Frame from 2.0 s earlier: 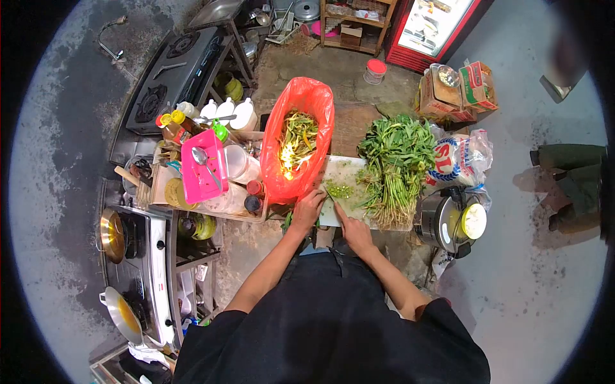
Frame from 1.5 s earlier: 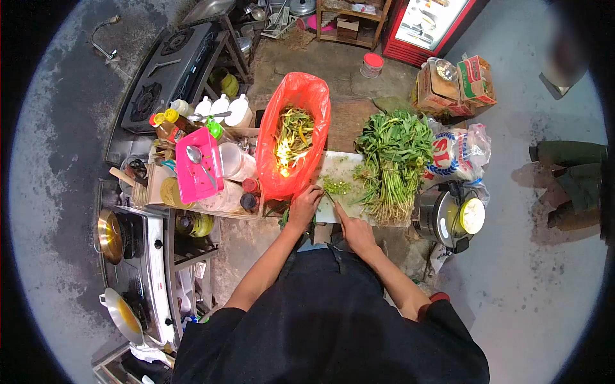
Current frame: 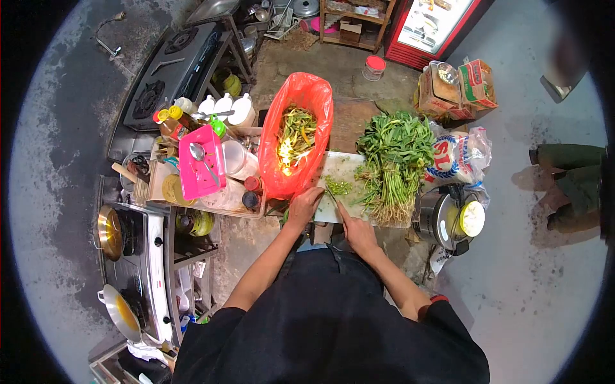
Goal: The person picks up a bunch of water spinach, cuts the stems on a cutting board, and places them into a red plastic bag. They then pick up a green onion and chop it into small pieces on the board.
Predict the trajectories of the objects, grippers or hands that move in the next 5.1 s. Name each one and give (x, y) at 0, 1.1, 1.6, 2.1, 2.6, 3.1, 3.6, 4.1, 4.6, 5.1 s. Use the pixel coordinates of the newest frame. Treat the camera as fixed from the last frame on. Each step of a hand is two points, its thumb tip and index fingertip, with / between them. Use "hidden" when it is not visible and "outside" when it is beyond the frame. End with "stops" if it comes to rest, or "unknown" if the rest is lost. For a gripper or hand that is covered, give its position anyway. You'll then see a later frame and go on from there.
right hand: (345, 223)/(339, 198) (342, 223)/(336, 200) (342, 222)/(337, 198) (339, 220)/(334, 196) (342, 220)/(334, 198) (342, 220)/(337, 196) (341, 221)/(336, 197) (338, 215)/(332, 193) (343, 219)/(335, 195) (337, 212)/(330, 191)

